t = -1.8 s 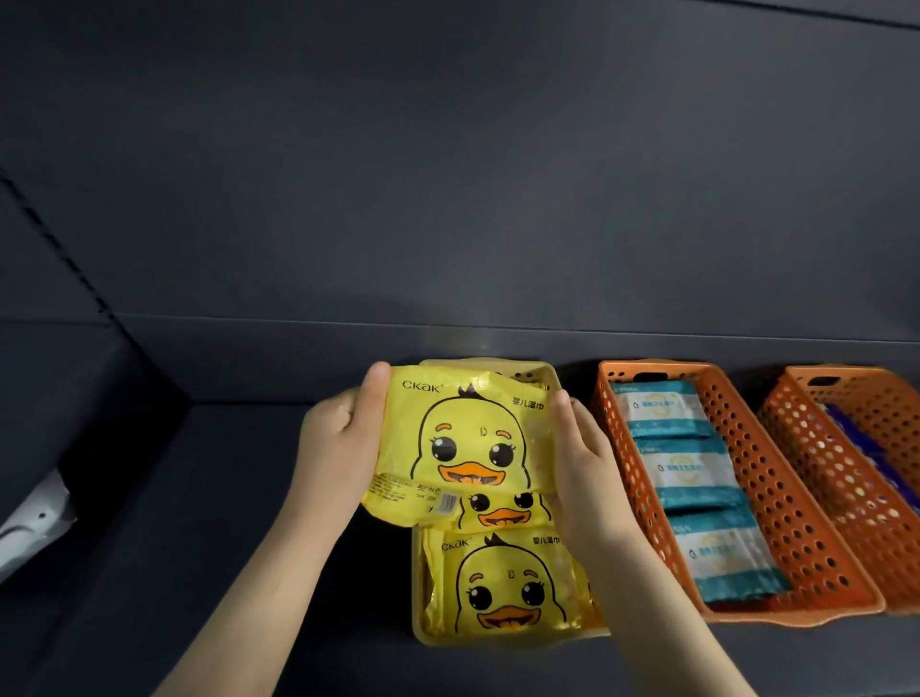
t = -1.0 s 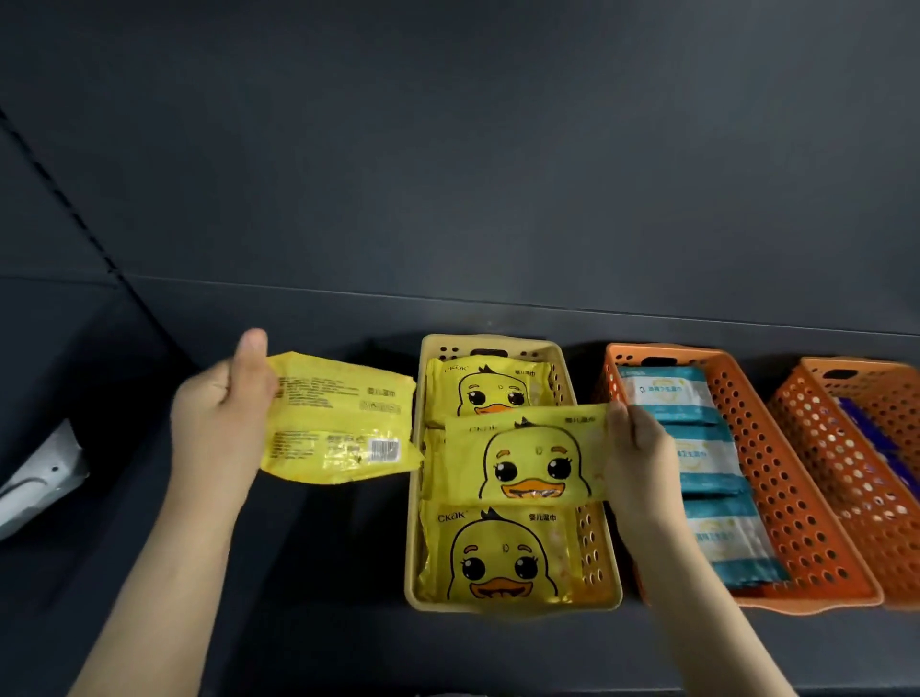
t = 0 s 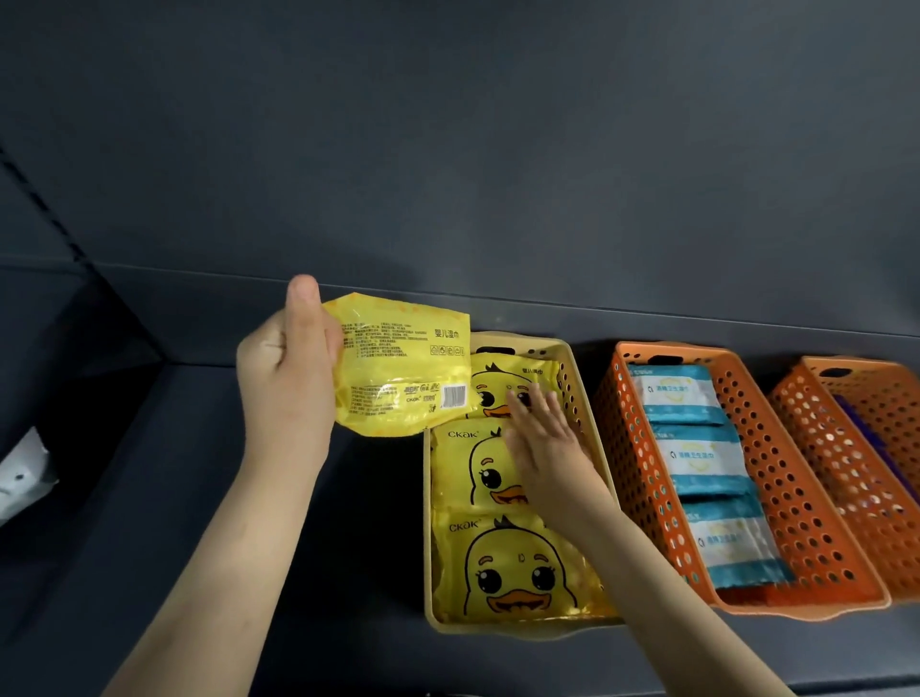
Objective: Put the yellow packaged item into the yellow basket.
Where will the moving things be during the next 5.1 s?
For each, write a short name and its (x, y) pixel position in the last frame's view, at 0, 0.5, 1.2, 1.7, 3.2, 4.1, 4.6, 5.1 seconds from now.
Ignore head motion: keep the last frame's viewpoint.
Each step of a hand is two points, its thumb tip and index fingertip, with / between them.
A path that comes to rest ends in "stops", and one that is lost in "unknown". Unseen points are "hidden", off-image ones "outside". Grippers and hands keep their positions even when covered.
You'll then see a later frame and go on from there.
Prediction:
yellow duck wipes packet: (400, 365) (491, 443) (551, 448) (555, 458) (537, 548) (528, 560) stops
left hand: (299, 278)/(317, 365) (408, 323)/(458, 284) (565, 381)/(516, 404) (513, 413)/(500, 437) (440, 396)/(439, 368) (474, 470)/(479, 430) (470, 540)/(465, 531) (497, 517)/(498, 479)
right hand: (506, 424)/(510, 384) (513, 382)/(485, 397) (591, 399)/(569, 395) (660, 375)/(615, 408) (500, 535)/(487, 509) (537, 516)/(512, 482) (586, 526)/(560, 506) (548, 522)/(533, 493)

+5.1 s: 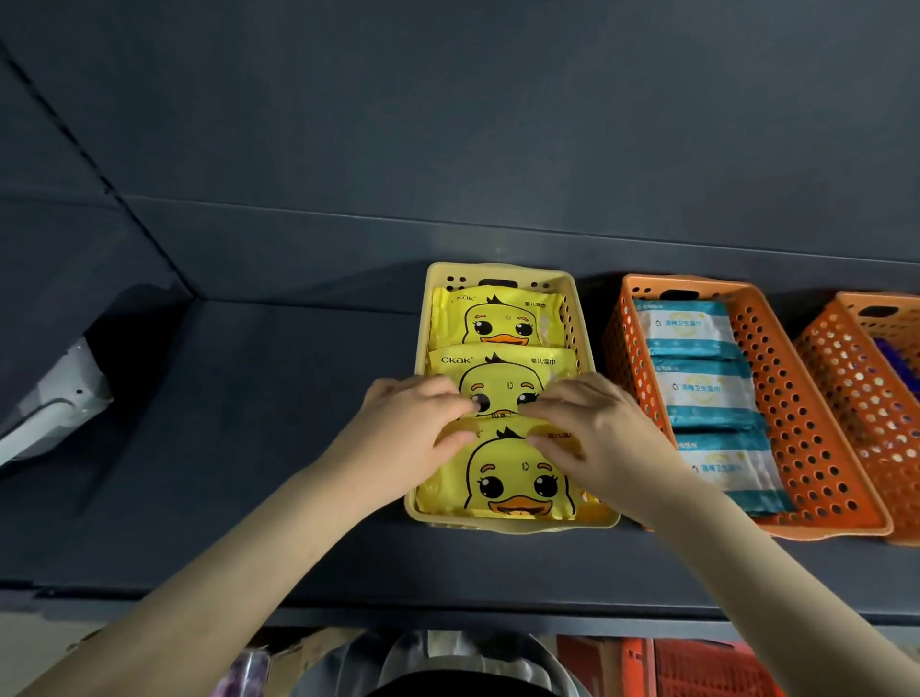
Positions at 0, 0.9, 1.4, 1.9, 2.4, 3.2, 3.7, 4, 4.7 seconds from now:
left hand: (480, 428)/(487, 397) (483, 402)/(480, 346) (486, 395)/(480, 340) (485, 390)/(477, 351) (482, 391)/(479, 309) (483, 442)/(499, 388) (472, 440)/(482, 427) (470, 444)/(441, 431) (451, 418)/(432, 423)
right hand: (531, 435)/(522, 413) (515, 405)/(520, 354) (523, 399)/(527, 350) (523, 391)/(520, 361) (525, 378)/(520, 307) (534, 430)/(529, 416) (541, 440)/(533, 435) (547, 443)/(548, 440) (557, 420)/(562, 433)

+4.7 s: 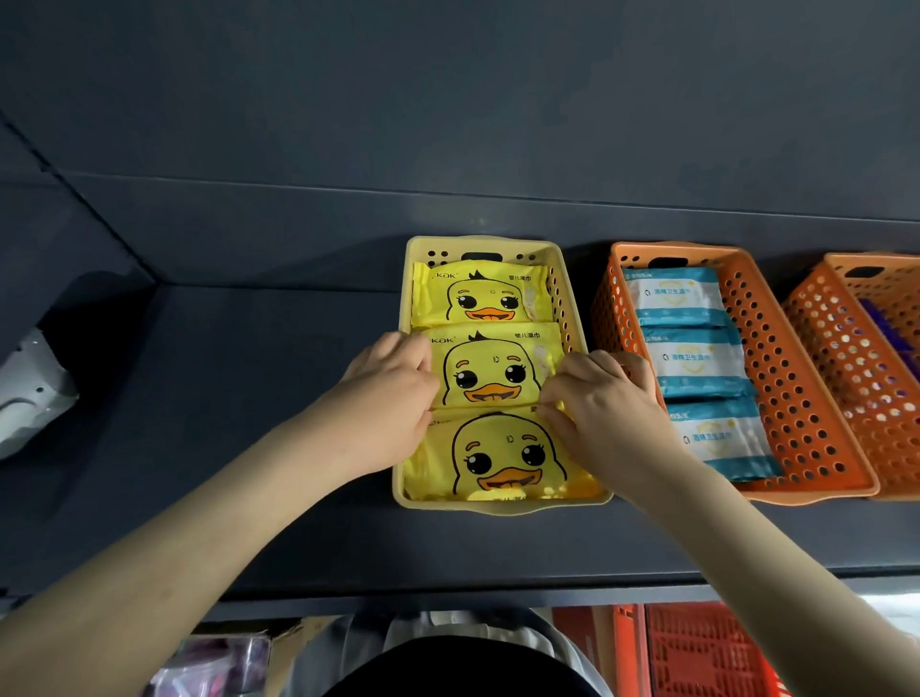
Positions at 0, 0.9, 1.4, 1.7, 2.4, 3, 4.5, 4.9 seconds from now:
yellow duck wipes packet: (502, 456) (501, 450) (499, 451) (498, 434) stops
left hand: (437, 401)/(418, 408) (412, 395)/(421, 395) (452, 396)/(462, 336) (470, 364)/(448, 286) (484, 341)/(449, 264) (629, 269)/(609, 221) (660, 293)/(610, 265) (658, 295)/(610, 265)
right hand: (546, 398)/(552, 411) (546, 406)/(562, 407) (522, 404)/(525, 380) (499, 358)/(524, 298) (496, 314)/(508, 264) (701, 299)/(702, 275) (730, 340)/(709, 353) (726, 377)/(712, 395)

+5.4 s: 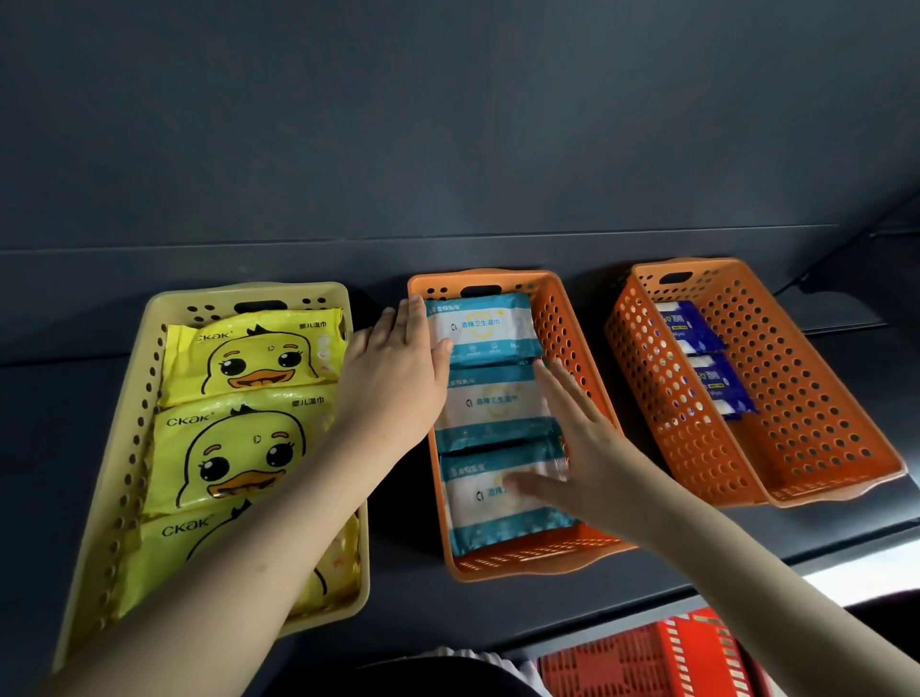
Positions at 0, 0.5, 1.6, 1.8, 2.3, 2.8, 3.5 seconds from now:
left hand: (446, 336)/(409, 299) (442, 338)/(411, 292) (632, 346)/(613, 269) (710, 383)/(685, 296) (723, 390)/(680, 311) stops
right hand: (503, 475)/(532, 354) (490, 519)/(480, 388) (758, 323)/(742, 323) (752, 347)/(739, 362) (748, 365)/(741, 377) (714, 376)/(693, 373) (672, 360)/(677, 317)

